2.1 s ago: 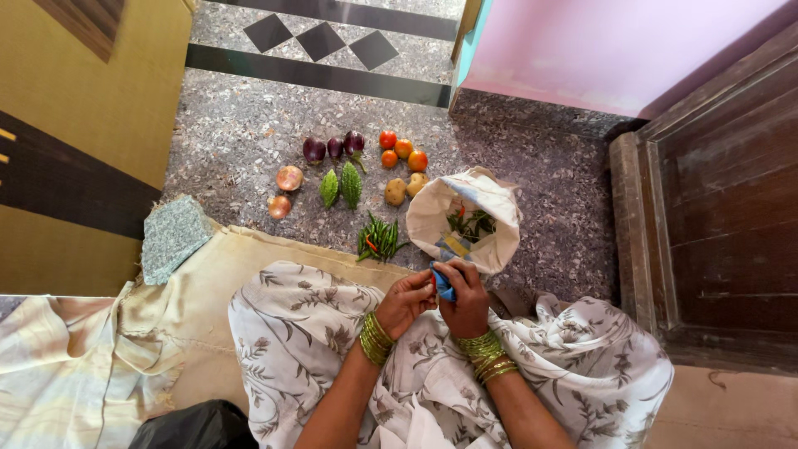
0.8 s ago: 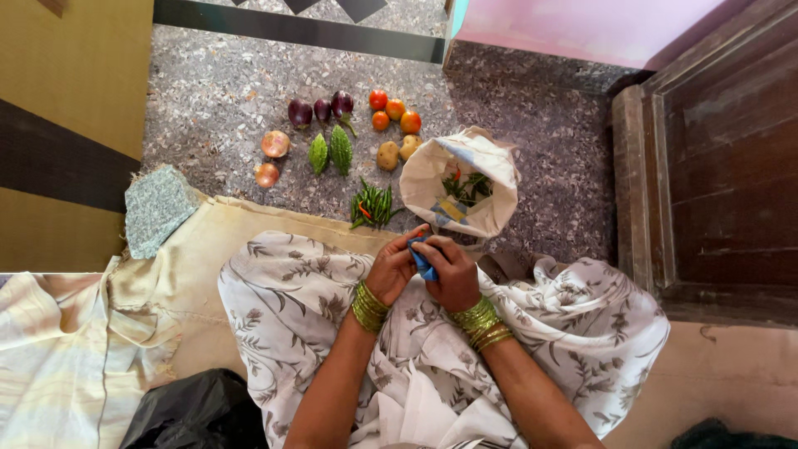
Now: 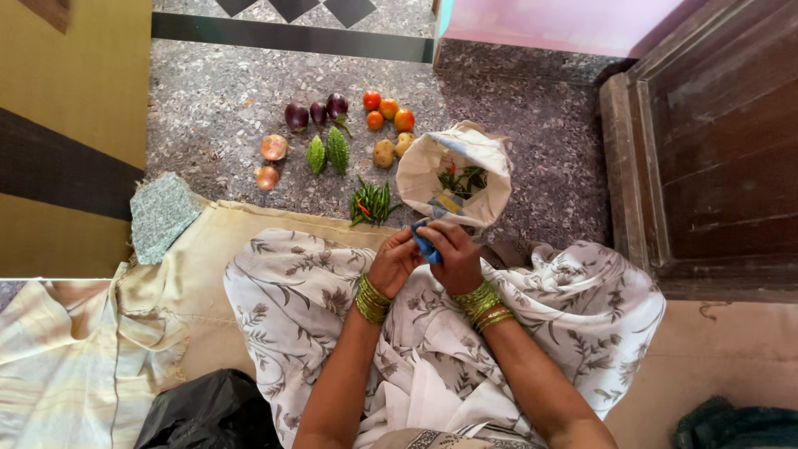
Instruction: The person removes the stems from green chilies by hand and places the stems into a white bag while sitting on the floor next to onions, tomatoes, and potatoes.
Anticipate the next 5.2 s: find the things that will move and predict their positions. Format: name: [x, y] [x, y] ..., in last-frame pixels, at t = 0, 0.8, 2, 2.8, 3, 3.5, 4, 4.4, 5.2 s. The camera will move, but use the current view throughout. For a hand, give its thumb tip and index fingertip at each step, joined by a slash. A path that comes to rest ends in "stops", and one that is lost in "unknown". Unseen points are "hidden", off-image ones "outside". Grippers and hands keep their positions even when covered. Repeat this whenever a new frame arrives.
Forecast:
small blue cloth: [425, 244] [424, 253] [425, 247] [432, 238] [433, 242] [432, 245] [439, 232] [439, 242] [442, 233]
red-orange chili: hidden [413, 220] [415, 217] [422, 216] [426, 217] [426, 220] [424, 232] [408, 216] [378, 187]
left hand: [413, 237]/[424, 225] [405, 232]/[415, 212] [408, 230]/[420, 208] [419, 231]/[426, 219] [421, 232]/[425, 217] [422, 236]/[422, 220] [428, 240]/[426, 219] [428, 242]/[427, 215] [384, 192]/[374, 178]
right hand: [433, 250]/[424, 227] [429, 259]/[414, 234] [430, 252]/[418, 226] [433, 243]/[425, 216] [436, 246]/[426, 222] [436, 249]/[425, 223] [441, 238]/[436, 207] [440, 245]/[428, 220] [443, 238]/[435, 212]

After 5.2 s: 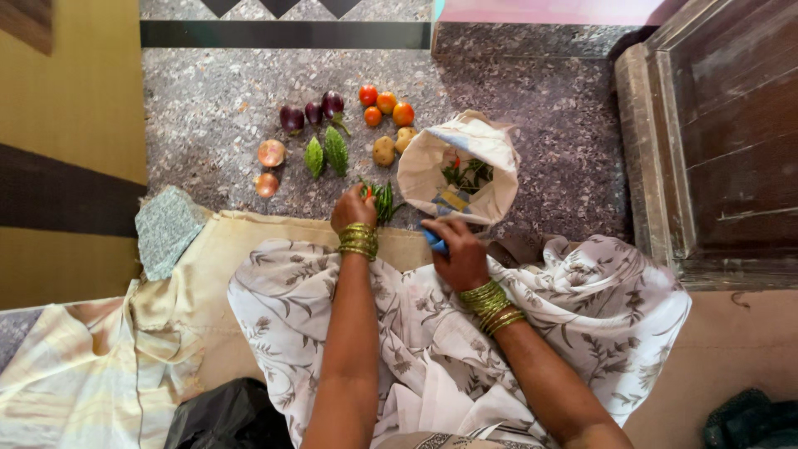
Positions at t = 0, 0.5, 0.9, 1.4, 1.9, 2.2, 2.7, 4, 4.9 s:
small blue cloth: [434, 241] [423, 252] [419, 254] [413, 257] [416, 267] [419, 264] [413, 263] [410, 256] [406, 259]
red-orange chili: [455, 163] [455, 163] [425, 182] [373, 212] hidden hidden hidden [407, 220] [409, 220]
left hand: [375, 197]/[364, 184] [427, 175]/[423, 168] [464, 157]/[462, 150] [377, 223]/[373, 200] [161, 426]/[157, 422] [171, 423]/[171, 420] [153, 383]/[159, 376] [401, 234]/[405, 222] [400, 236]/[406, 229]
right hand: [435, 245]/[424, 220] [427, 255]/[420, 241] [421, 262]/[424, 248] [421, 260]/[406, 248] [423, 271]/[405, 257] [425, 270]/[407, 252] [421, 268]/[402, 253] [414, 259]/[402, 240] [411, 263]/[396, 241]

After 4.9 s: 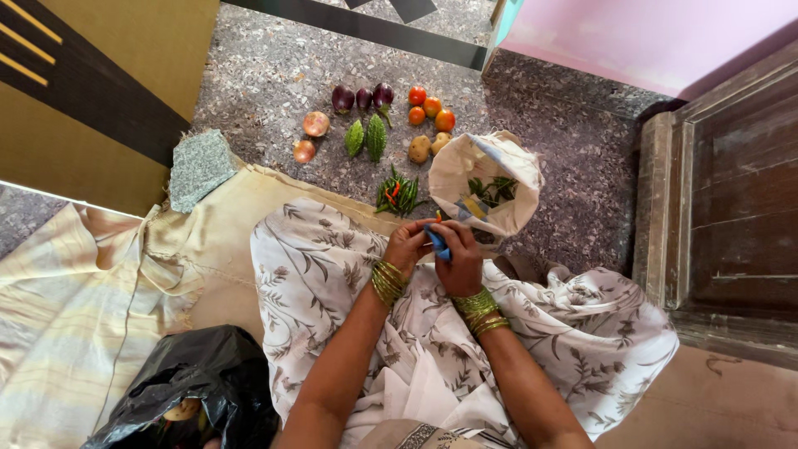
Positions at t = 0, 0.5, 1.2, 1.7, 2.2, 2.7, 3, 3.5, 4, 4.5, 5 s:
small blue cloth: [439, 243] [457, 231] [447, 239] [458, 236] [458, 234] [454, 236] [437, 247] [470, 233] [469, 233] [474, 228] [454, 235]
right hand: [442, 249]/[436, 224] [448, 225]/[453, 211] [436, 234]/[438, 220] [445, 223]/[447, 221] [450, 232]/[454, 216] [448, 232]/[452, 212] [437, 252]/[434, 227] [457, 219]/[463, 217] [461, 221]/[458, 216] [470, 216]/[471, 210] [448, 232]/[453, 218]

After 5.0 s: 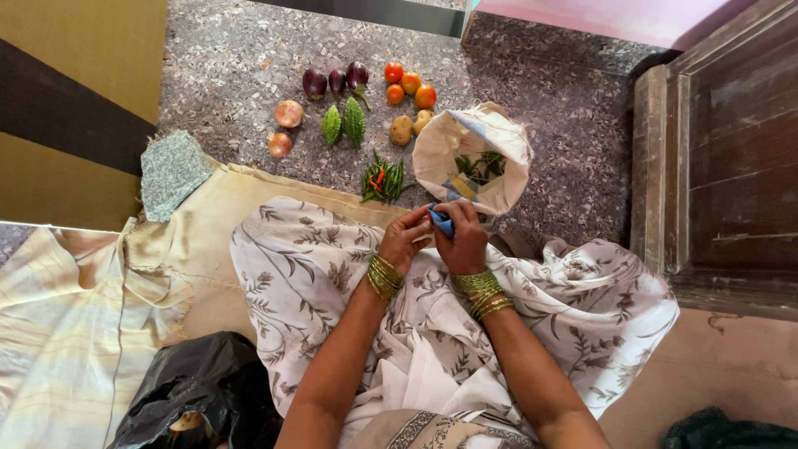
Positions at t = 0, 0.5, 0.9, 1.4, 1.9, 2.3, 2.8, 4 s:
red-orange chili: [425, 208] [423, 206] [432, 218] [383, 184] stops
white cloth bag: [471, 160] [471, 160] [471, 160] [471, 160] [471, 160] [471, 160] [471, 160] [480, 175]
left hand: [427, 223]/[430, 207] [423, 218]/[424, 199] [433, 225]/[437, 209] [391, 190]/[387, 178] [378, 181]/[374, 175] [394, 173]/[387, 163] [481, 199]/[476, 176] [504, 173]/[504, 168]
right hand: [434, 220]/[438, 206] [437, 236]/[426, 219] [443, 224]/[440, 202] [436, 229]/[427, 211] [438, 227]/[430, 207] [435, 233]/[426, 215] [426, 238]/[432, 234] [423, 248]/[430, 241]

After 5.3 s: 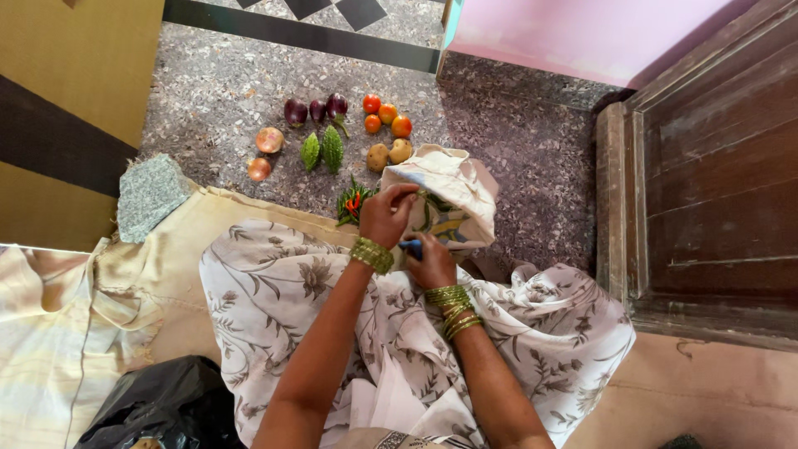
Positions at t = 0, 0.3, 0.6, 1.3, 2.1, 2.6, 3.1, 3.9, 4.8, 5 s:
small blue cloth: [413, 248] [412, 253] [424, 236] [495, 223] [464, 259] [476, 235] [487, 213] [425, 246] [409, 259] [415, 255]
white cloth bag: [440, 197] [440, 199] [434, 199] [468, 185] [482, 196] [497, 182] [490, 187] [468, 190] stops
left hand: [413, 198]/[415, 188] [341, 215]/[340, 207] [332, 221]/[334, 214] [419, 223]/[417, 219] [458, 177]/[455, 176] [455, 169]/[455, 168] [455, 180]/[452, 176] [397, 244]/[403, 238] [397, 250]/[402, 251] [402, 252]/[406, 254]
right hand: [408, 256]/[407, 239] [408, 259]/[406, 246] [416, 230]/[434, 213] [491, 218]/[497, 215] [467, 275]/[470, 260] [502, 202]/[529, 175] [487, 220]/[493, 200] [417, 237]/[424, 228] [408, 261]/[407, 241] [414, 256]/[413, 235]

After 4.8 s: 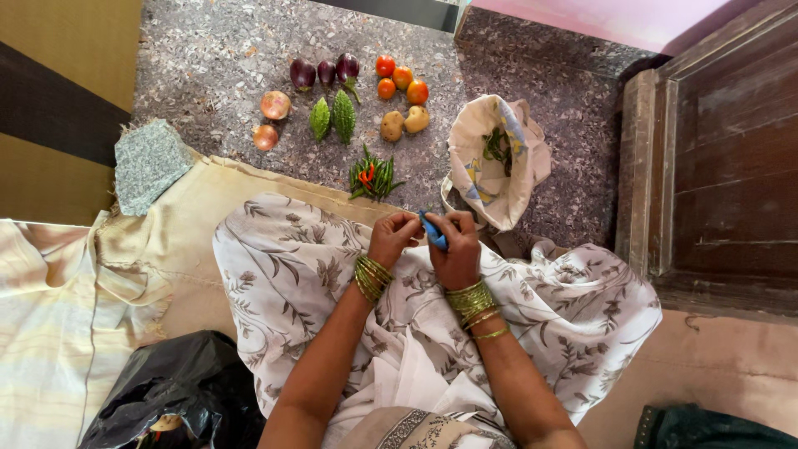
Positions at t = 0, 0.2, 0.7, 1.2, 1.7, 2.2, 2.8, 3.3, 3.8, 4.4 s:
small blue cloth: [433, 232] [439, 228] [428, 236] [449, 229] [452, 227] [426, 232] [444, 223] [432, 230] stops
left hand: [414, 220]/[419, 221] [419, 222]/[423, 224] [409, 215]/[417, 219] [412, 219]/[418, 232] [425, 224]/[429, 218] [411, 212]/[414, 213] [420, 218]/[423, 221] [417, 216]/[419, 215] [415, 216]/[419, 215] [418, 219]/[423, 204]
right hand: [431, 234]/[431, 213] [438, 229]/[438, 207] [428, 242]/[425, 217] [442, 216]/[442, 199] [437, 216]/[441, 211] [427, 237]/[426, 217] [440, 224]/[442, 201] [431, 236]/[429, 210] stops

